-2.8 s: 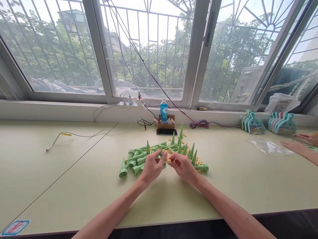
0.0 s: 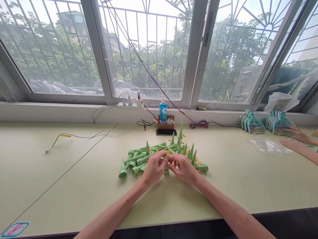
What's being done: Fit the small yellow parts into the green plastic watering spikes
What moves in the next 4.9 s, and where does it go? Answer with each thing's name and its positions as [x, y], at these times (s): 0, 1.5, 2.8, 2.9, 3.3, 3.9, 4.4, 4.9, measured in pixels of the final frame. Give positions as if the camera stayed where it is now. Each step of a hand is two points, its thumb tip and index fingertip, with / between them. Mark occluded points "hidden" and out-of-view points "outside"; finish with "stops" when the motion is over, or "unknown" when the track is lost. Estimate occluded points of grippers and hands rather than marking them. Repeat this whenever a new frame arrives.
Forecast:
green plastic watering spike: [166, 167] [169, 166] [173, 131] stops
left hand: [169, 156]/[167, 164] [166, 155]/[168, 161] [169, 161]/[168, 171] [169, 161]/[168, 171] [172, 164]/[168, 174] [177, 174]/[170, 181] [181, 181]/[176, 184] [180, 181]/[173, 187]
right hand: [168, 165]/[169, 166] [168, 162]/[173, 167] [173, 124]/[175, 128] [172, 125]/[174, 129] [172, 129]/[174, 134] [166, 133]/[165, 129] [159, 159]/[161, 157] [160, 161]/[162, 158]

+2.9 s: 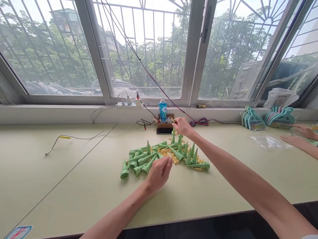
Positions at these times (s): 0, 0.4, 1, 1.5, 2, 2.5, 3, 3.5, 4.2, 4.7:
green plastic watering spike: [160, 156] [160, 156] [160, 156] [160, 156] [159, 158] [161, 156] [166, 151] [168, 159] stops
left hand: [171, 160]/[170, 170] [173, 163]/[169, 173] [179, 173]/[172, 180] [182, 179]/[178, 183] [182, 180]/[175, 186] [182, 178]/[174, 186] [162, 157]/[168, 168] [169, 154]/[168, 159] [171, 159]/[166, 163] [171, 159]/[167, 163]
right hand: [172, 124]/[174, 128] [172, 128]/[175, 133] [167, 132]/[166, 128] [160, 158]/[162, 156] [161, 160]/[163, 158] [163, 157]/[163, 153] [169, 157]/[170, 151] [168, 167]/[168, 158] [176, 162]/[172, 158] [177, 161]/[172, 158]

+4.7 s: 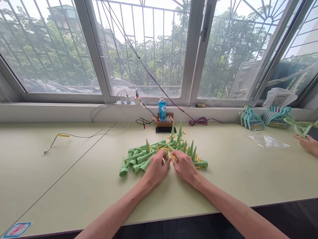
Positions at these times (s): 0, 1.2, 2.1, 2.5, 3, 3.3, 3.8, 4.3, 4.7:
left hand: [170, 158]/[166, 161] [163, 150]/[165, 154] stops
right hand: [176, 159]/[171, 157] [172, 160]/[164, 155] [171, 160]/[167, 161] [171, 161]/[167, 161] [171, 161]/[166, 158] stops

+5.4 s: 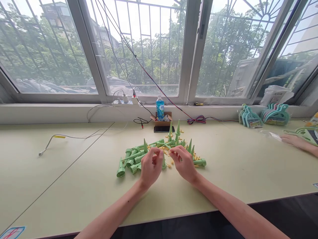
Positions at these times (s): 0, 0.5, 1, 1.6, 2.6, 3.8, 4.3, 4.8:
green plastic watering spike: [164, 163] [164, 163] [164, 163] [164, 163] [164, 163] [167, 159] [168, 159] [165, 156]
small yellow part: [169, 152] [171, 154] [168, 154] [169, 153] [172, 152] [173, 148] stops
left hand: [162, 153]/[161, 157] [168, 158]/[168, 160] [167, 156]/[168, 159] [166, 156]/[168, 159] [164, 155]/[165, 158] [168, 159]/[165, 163] [168, 160]/[164, 164] [168, 153]/[163, 160]
right hand: [172, 153]/[169, 154] [174, 153]/[172, 153] [171, 154]/[170, 152] [172, 154]/[171, 156] [174, 152]/[174, 156] [176, 149]/[174, 152] stops

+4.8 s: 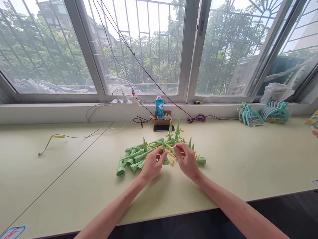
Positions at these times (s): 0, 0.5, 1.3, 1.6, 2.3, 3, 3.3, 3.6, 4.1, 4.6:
small yellow part: [173, 147] [171, 150] [169, 153] [168, 153] [168, 153] [169, 152] [168, 152] [169, 152] [171, 149] [172, 150]
left hand: [167, 152]/[163, 159] [165, 147]/[160, 155] [166, 148]/[161, 156] [167, 148]/[162, 156] [167, 148]/[161, 156] [167, 149]/[162, 156] [167, 151]/[163, 157] [168, 152]/[165, 157] [166, 150]/[166, 151] [164, 145]/[167, 153]
right hand: [175, 148]/[175, 150] [173, 150]/[172, 154] [171, 153]/[170, 157] [171, 153]/[170, 157] [171, 153]/[170, 157] [170, 153]/[169, 157] [170, 153]/[170, 158] [170, 153]/[171, 158] [172, 150]/[173, 156] [174, 150]/[173, 155]

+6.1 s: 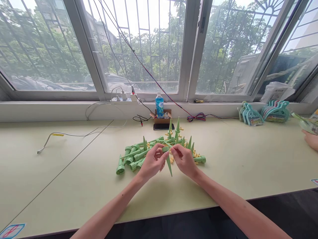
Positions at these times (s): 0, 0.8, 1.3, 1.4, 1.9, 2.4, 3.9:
green plastic watering spike: [168, 160] [168, 152] [167, 152] [166, 154] [167, 158] [167, 154] [170, 157]
left hand: [171, 152]/[166, 151] [171, 156]/[168, 149] [164, 144]/[167, 150] [165, 145]/[169, 151] [170, 151]/[168, 148] [170, 159]/[170, 147] [172, 154]/[168, 150]

